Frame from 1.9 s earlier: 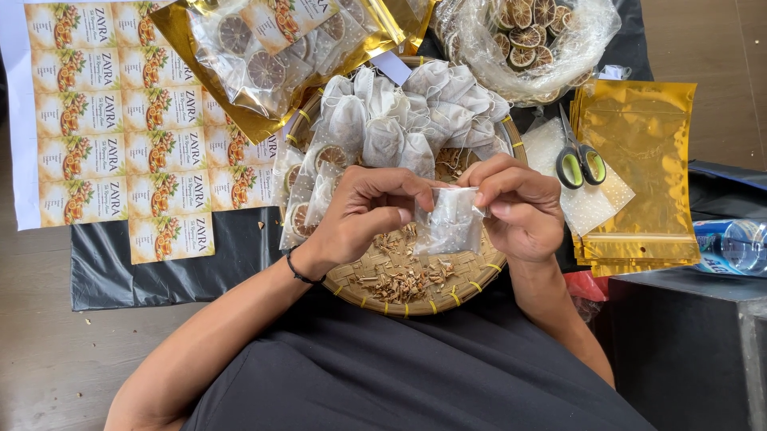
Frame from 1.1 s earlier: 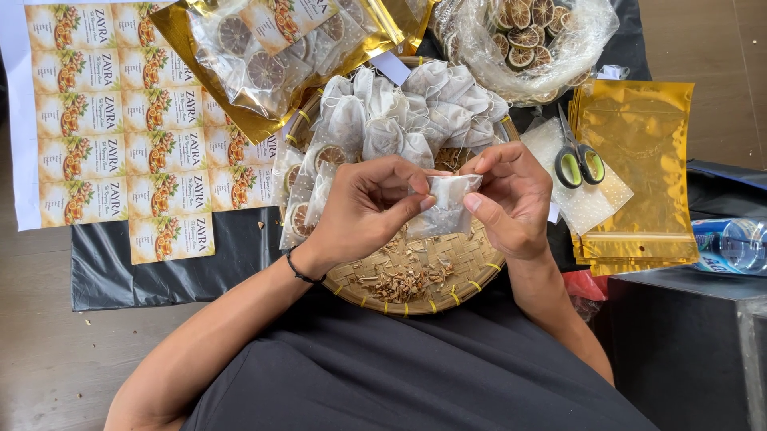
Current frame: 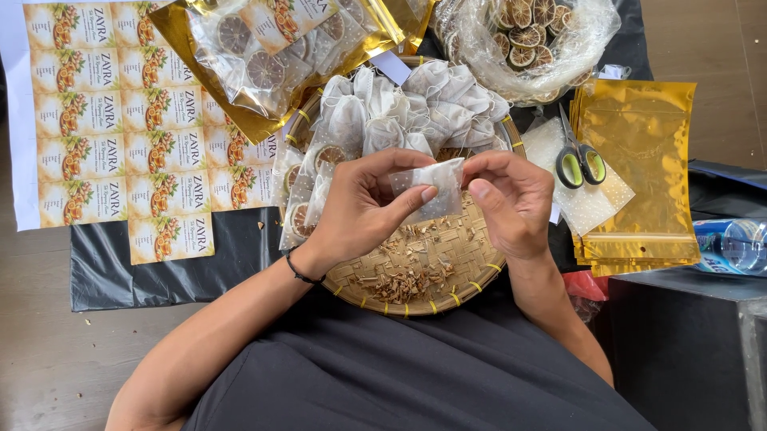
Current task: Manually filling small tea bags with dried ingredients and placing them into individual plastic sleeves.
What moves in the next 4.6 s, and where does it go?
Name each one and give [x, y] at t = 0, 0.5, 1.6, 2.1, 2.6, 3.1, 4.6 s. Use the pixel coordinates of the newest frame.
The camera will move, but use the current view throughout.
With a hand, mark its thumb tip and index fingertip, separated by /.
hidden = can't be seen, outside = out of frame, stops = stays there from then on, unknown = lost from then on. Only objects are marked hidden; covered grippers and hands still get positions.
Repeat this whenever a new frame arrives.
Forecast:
clear sleeve with tea bag and citrus slice: [429, 192] [430, 192] [428, 194] [428, 193] [432, 196] [440, 191] [317, 247]
left hand: [431, 188]/[433, 162] [425, 191]/[428, 169] [428, 193]/[430, 171] [428, 190]/[429, 172] [433, 191]/[436, 172] [428, 177]/[424, 188] [305, 141]/[302, 143]
right hand: [473, 180]/[468, 167] [468, 182]/[470, 177] [461, 177]/[461, 170] [462, 181]/[465, 183] [453, 180]/[457, 188] [477, 172]/[474, 181] [327, 268]/[324, 244]

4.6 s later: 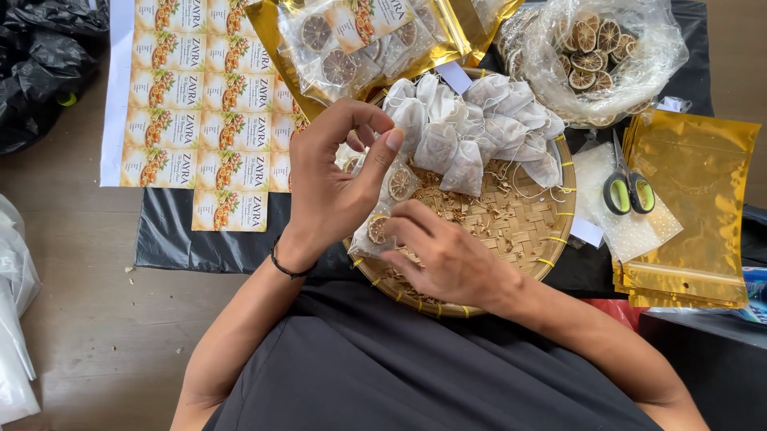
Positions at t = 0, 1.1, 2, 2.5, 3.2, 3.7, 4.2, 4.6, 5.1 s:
clear dotted plastic sleeve: hidden hidden [635, 235] [627, 230] [642, 224] [643, 224] [661, 229] [661, 229] [670, 229]
left hand: [395, 127]/[391, 128] [517, 259]/[530, 244] [505, 260]/[522, 244] stops
right hand: [383, 252]/[380, 230] [679, 205]/[673, 196] [621, 233]/[659, 211] [645, 229]/[653, 221] [680, 222]/[678, 212] [644, 206]/[666, 202] [672, 224]/[694, 240] [670, 231]/[678, 239] [692, 240]/[705, 250]

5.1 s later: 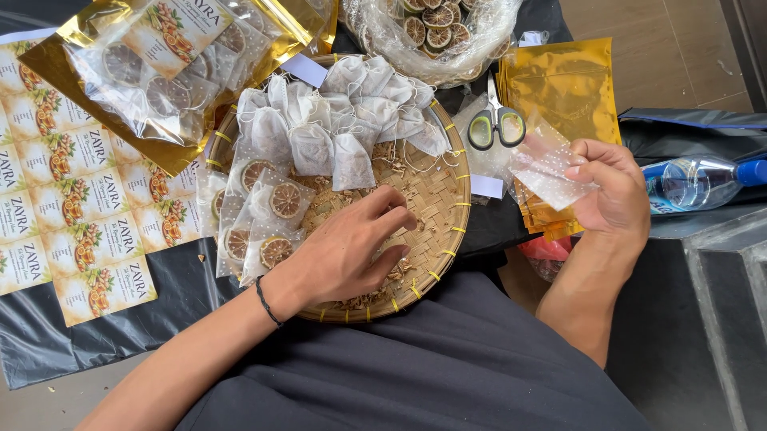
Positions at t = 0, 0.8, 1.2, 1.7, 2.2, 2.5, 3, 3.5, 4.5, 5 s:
clear dotted plastic sleeve: [550, 168] [550, 191] [547, 188] [393, 173] [380, 204] [374, 208] [364, 211] [366, 206] [371, 215] [377, 217]
clear dotted plastic sleeve: hidden [538, 139] [526, 164] stops
left hand: [405, 249]/[411, 229] [404, 247]/[407, 228] [405, 246]/[411, 228] [371, 180]/[381, 177] [372, 182]/[368, 206] [360, 169]/[365, 209] [349, 162]/[365, 205] [353, 167]/[385, 183] [373, 255]/[400, 180] [379, 253]/[405, 188]
right hand: [571, 173]/[584, 179] [572, 188]/[580, 191] [560, 175]/[574, 190] [413, 181]/[413, 193] [390, 195]/[396, 167] [387, 195]/[385, 181] [377, 200]/[381, 182] [377, 196]/[384, 195] [385, 234]/[382, 241] [378, 244]/[398, 254]

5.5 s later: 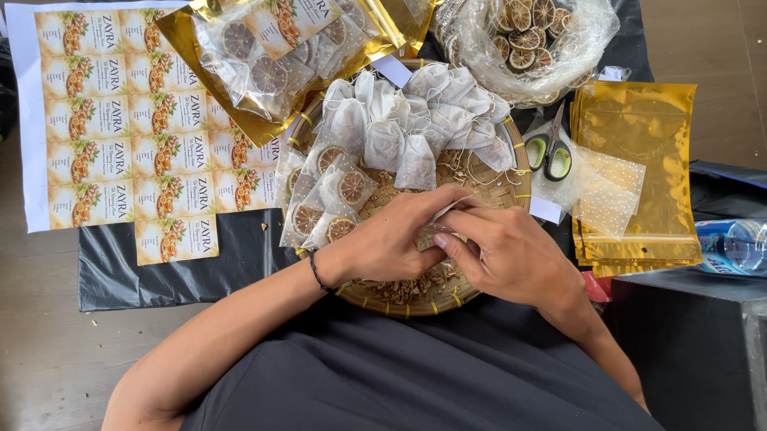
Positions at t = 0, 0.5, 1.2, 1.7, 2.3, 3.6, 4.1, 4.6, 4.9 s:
clear dotted plastic sleeve: [442, 215] [443, 218] [441, 217] [449, 231] [442, 214] [438, 205] [435, 208] [439, 204] [441, 210]
white drawstring tea bag: [416, 164] [416, 164] [416, 164] [413, 169] [459, 152] [430, 214] [430, 217] [429, 218] [433, 223]
left hand: [443, 249]/[487, 201] [429, 242]/[472, 217] [444, 239]/[459, 228] [442, 248]/[466, 234] [445, 233]/[463, 216] [438, 228]/[457, 198] [443, 229]/[460, 198] [449, 232]/[462, 195] [456, 237]/[445, 219]
right hand: [441, 235]/[445, 241] [438, 233]/[442, 246] [518, 173]/[505, 173] [423, 162]/[416, 138] [475, 157]/[487, 151] [469, 193]/[465, 191] [446, 194]/[452, 199] [464, 214]/[454, 216] [464, 208]/[458, 206]

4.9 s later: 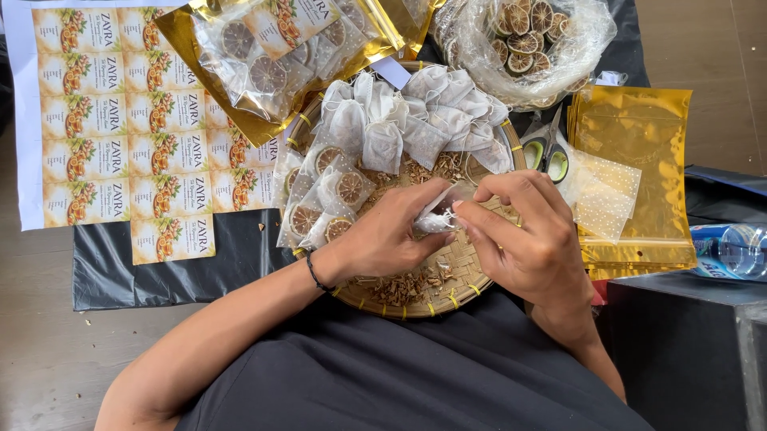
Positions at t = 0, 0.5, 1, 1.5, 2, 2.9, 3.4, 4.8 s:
dried citrus slice: hidden hidden hidden hidden hidden hidden [551, 39] [530, 87]
left hand: [455, 236]/[444, 218] [441, 234]/[462, 201] [445, 231]/[463, 205] [446, 239]/[453, 221] stops
right hand: [464, 207]/[458, 205] [478, 202]/[463, 206] [456, 213]/[446, 207] [444, 223]/[437, 225] [492, 211]/[473, 190] [536, 90]/[541, 34] [535, 68]/[539, 26] [515, 100]/[520, 73]

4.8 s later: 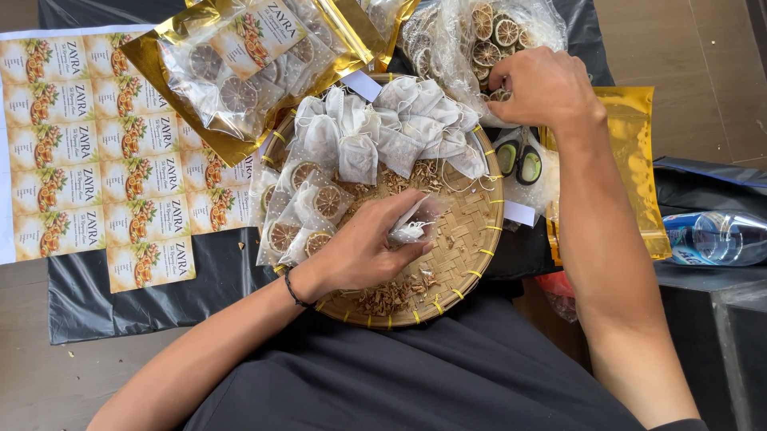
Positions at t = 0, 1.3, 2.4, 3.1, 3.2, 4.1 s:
clear dotted plastic sleeve: [415, 224] [415, 222] [401, 200] [406, 204] [408, 204] [410, 213]
white drawstring tea bag: [407, 232] [407, 230] [397, 213] [402, 216] [403, 216] [406, 226]
dried citrus slice: [500, 95] [508, 77] [451, 160] [434, 185] [432, 190] [407, 211]
left hand: [434, 244]/[427, 228] [432, 243]/[424, 230] [420, 222]/[421, 184] [421, 224]/[428, 188] [423, 225]/[433, 187] [419, 233]/[431, 199]
right hand: [487, 107]/[490, 81] [507, 79]/[507, 75] [451, 170]/[457, 156] [440, 184]/[446, 182] [436, 191]/[445, 191] [421, 206]/[415, 208]

